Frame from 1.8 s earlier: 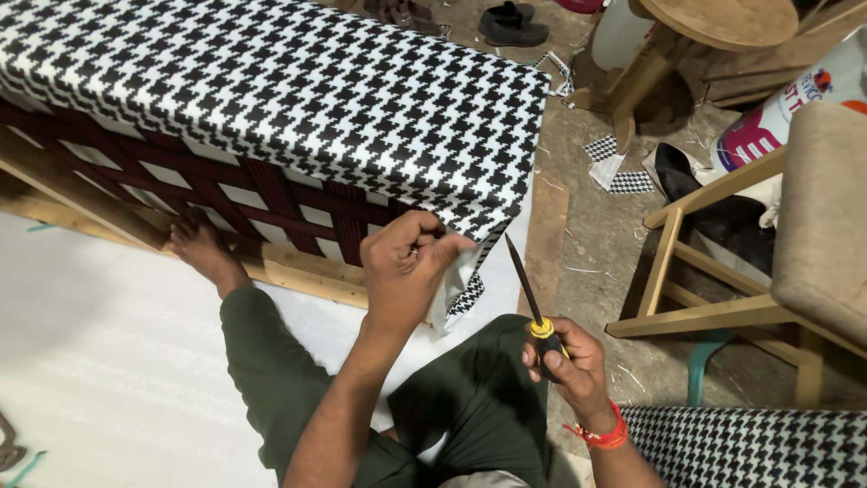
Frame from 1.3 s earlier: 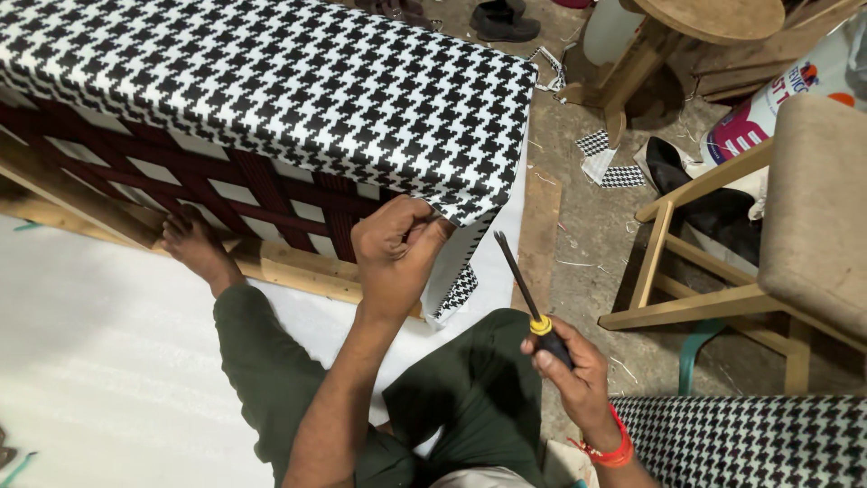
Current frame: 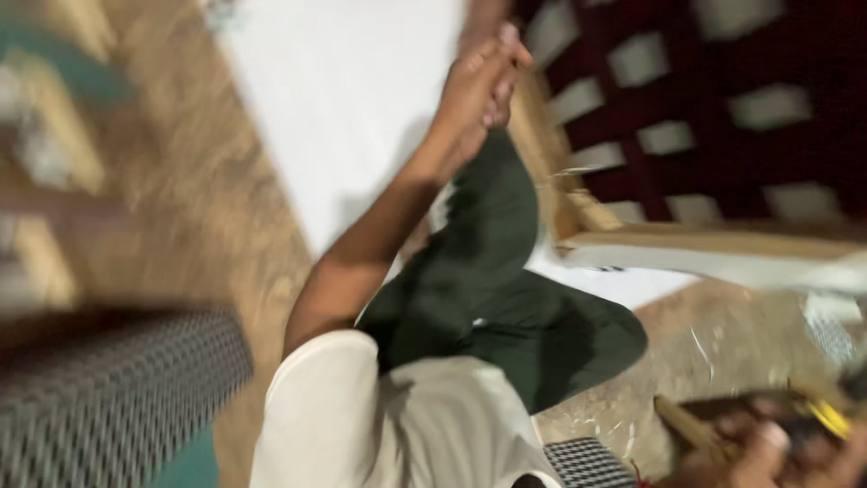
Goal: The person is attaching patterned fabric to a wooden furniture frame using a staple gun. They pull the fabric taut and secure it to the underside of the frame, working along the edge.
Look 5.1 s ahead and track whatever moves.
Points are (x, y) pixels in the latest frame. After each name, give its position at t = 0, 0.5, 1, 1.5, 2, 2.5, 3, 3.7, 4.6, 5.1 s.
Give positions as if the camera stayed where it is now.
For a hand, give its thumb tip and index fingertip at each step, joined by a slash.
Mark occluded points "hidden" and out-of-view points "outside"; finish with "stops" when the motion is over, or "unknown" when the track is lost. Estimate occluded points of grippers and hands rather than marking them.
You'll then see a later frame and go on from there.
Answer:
black and yellow screwdriver: (826, 418) (761, 401) (707, 387) (662, 375) (684, 359) (683, 362) (684, 360) (689, 386) (649, 320) (689, 308)
left hand: (504, 51)/(517, 75) (119, 171)/(187, 177) (213, 133)/(181, 126) (685, 294)/(712, 195) (785, 215)/(739, 195) (828, 210)/(802, 206) (776, 291)/(762, 227) (785, 307)/(793, 228) (753, 271)/(750, 206) (755, 215)/(751, 179)

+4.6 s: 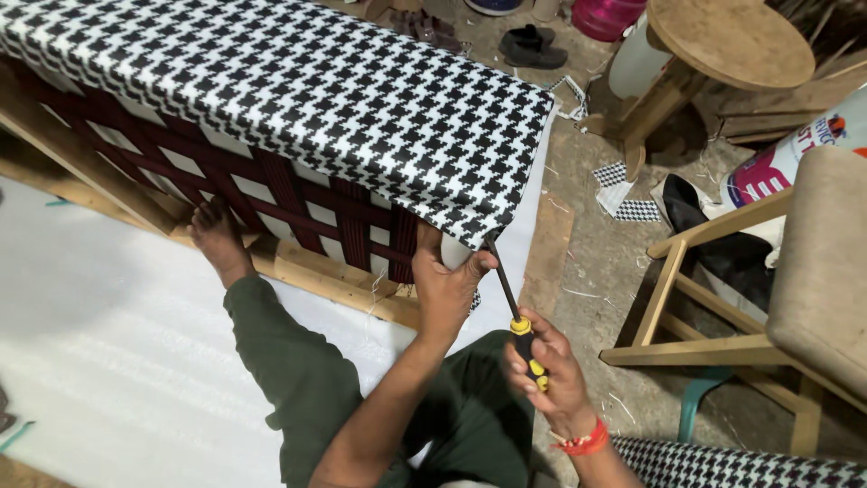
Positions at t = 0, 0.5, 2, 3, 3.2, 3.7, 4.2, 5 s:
black and yellow screwdriver: (519, 320) (529, 288) (521, 295) (535, 292) (547, 307) (547, 327) (538, 332) (554, 383)
black and white houndstooth fabric: (332, 98) (333, 94) (315, 82) (317, 85) (317, 85) (336, 94) (354, 102) (372, 126)
left hand: (503, 253)/(471, 214) (465, 226)/(443, 210) (468, 232)/(485, 206) (215, 375)/(201, 358) (407, 282)/(389, 256) (456, 230)/(444, 223) (505, 261)/(481, 227) (518, 291)/(491, 254)
right hand: (539, 345)/(524, 314) (532, 311)/(537, 294) (530, 281)/(498, 307) (556, 315)/(540, 301) (570, 333)/(550, 319) (555, 370)/(561, 328) (543, 372)/(550, 334) (552, 426)/(564, 385)

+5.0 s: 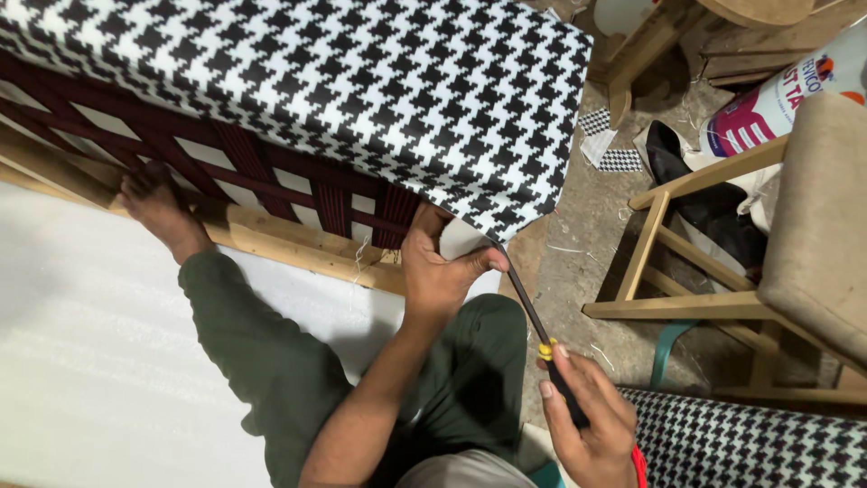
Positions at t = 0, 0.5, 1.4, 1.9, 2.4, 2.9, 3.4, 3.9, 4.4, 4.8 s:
black and yellow screwdriver: (545, 343) (543, 340) (552, 362) (559, 393) (560, 360) (542, 346) (538, 351) (538, 365) (528, 364) (516, 359)
black and white houndstooth fabric: (341, 76) (340, 69) (358, 86) (366, 92) (358, 79) (348, 77) (351, 81) (354, 77) (352, 76) (337, 67)
left hand: (511, 256)/(480, 217) (514, 251)/(482, 209) (524, 268)/(492, 218) (528, 282)/(494, 219) (526, 267)/(487, 211) (507, 259)/(472, 221) (506, 261)/(473, 220) (507, 263)/(476, 210) (478, 231)/(465, 221) (488, 268)/(462, 196)
right hand: (543, 384)/(555, 346) (548, 396)/(556, 348) (555, 419)/(568, 369) (557, 440)/(575, 399) (564, 412)/(572, 367) (547, 397)/(555, 349) (533, 398)/(548, 353) (537, 414)/(550, 365) (531, 419)/(537, 370) (517, 413)/(523, 364)

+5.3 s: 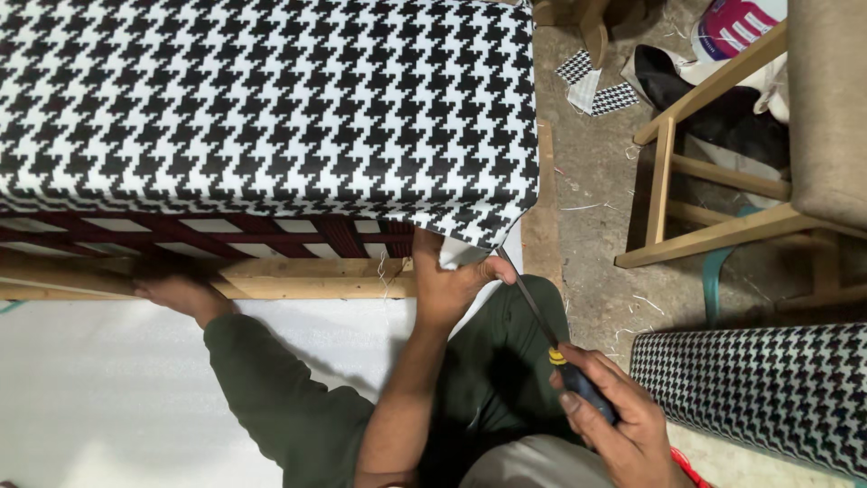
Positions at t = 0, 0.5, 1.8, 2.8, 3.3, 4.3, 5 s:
black and yellow screwdriver: (555, 348) (552, 350) (551, 340) (564, 365) (564, 377) (637, 324) (582, 307)
black and white houndstooth fabric: (298, 108) (292, 112) (272, 102) (286, 124) (284, 127) (314, 110) (337, 116)
left hand: (512, 267)/(471, 206) (498, 271)/(464, 218) (486, 252)/(440, 203) (498, 273)/(478, 247) (487, 283)/(495, 262) (452, 226)/(458, 213) (531, 256)/(479, 197)
right hand: (568, 402)/(565, 350) (564, 403)/(561, 356) (571, 396)/(563, 342) (583, 420)/(577, 362) (580, 426)/(575, 373) (641, 377)/(612, 313) (608, 347)/(591, 296)

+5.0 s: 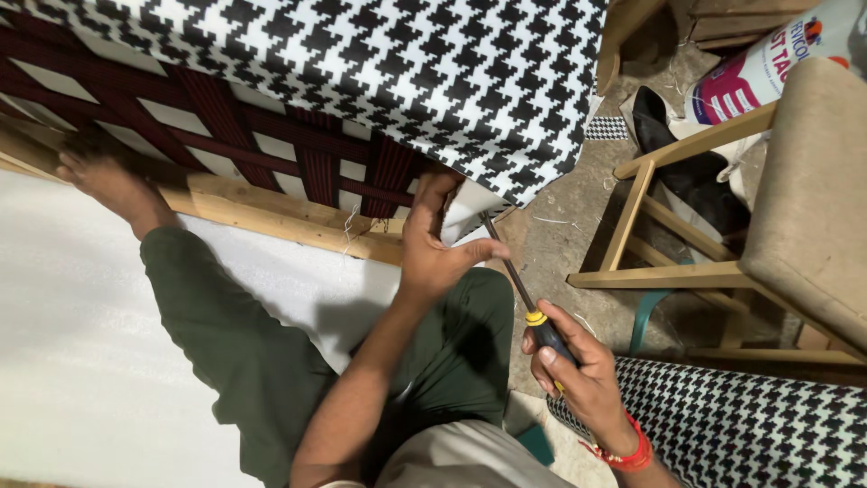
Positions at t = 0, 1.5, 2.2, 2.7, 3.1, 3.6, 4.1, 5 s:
black and yellow screwdriver: (532, 312) (559, 343) (554, 305) (541, 277) (528, 307) (538, 284) (519, 294) (544, 264)
black and white houndstooth fabric: (352, 54) (379, 70) (363, 46) (339, 51) (333, 47) (325, 50) (323, 51) (333, 48)
left hand: (504, 251)/(470, 181) (526, 264)/(483, 199) (515, 235)/(472, 180) (496, 226)/(462, 181) (491, 239)/(460, 189) (478, 219)/(453, 187) (478, 238)/(446, 184) (481, 210)/(456, 185)
right hand: (546, 353)/(543, 304) (568, 396)/(563, 340) (560, 350)/(555, 305) (549, 314)/(547, 281) (541, 347)/(534, 302) (543, 313)/(541, 278) (536, 330)/(526, 292) (550, 287)/(545, 258)

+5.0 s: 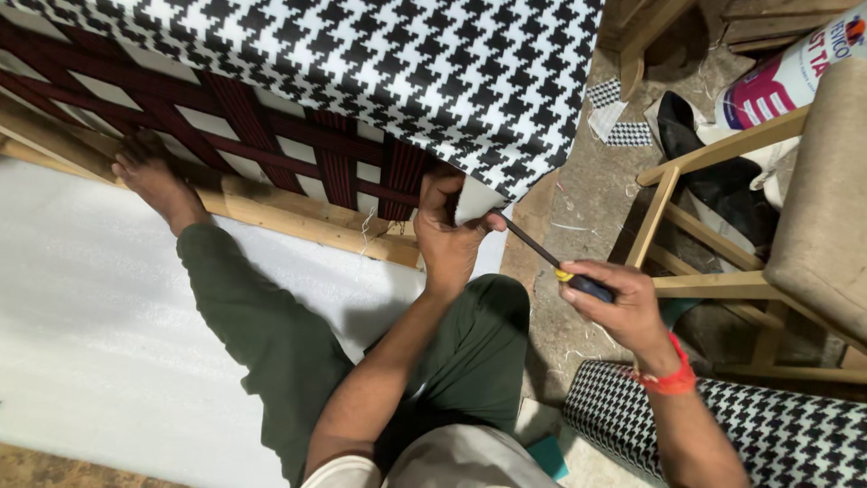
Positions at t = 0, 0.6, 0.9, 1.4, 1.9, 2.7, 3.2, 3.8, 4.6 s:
black and yellow screwdriver: (559, 270) (544, 289) (548, 290) (545, 280) (549, 301) (529, 313) (511, 300) (536, 286) (565, 287)
black and white houndstooth fabric: (355, 54) (362, 54) (362, 52) (353, 55) (371, 60) (380, 68) (388, 75) (370, 58) (371, 58)
left hand: (496, 213)/(472, 188) (507, 237)/(472, 184) (514, 236)/(474, 184) (495, 221)/(470, 194) (479, 218)/(473, 188) (516, 242)/(484, 199) (505, 240)/(484, 199) (508, 230)/(478, 190) (524, 237)/(479, 187)
right hand: (565, 293)/(561, 263) (561, 321)/(553, 286) (565, 317)/(557, 284) (556, 304)/(549, 270) (560, 335)/(558, 300) (537, 342)/(532, 306) (516, 317)/(488, 311) (539, 300)/(541, 284) (568, 311)/(564, 287)

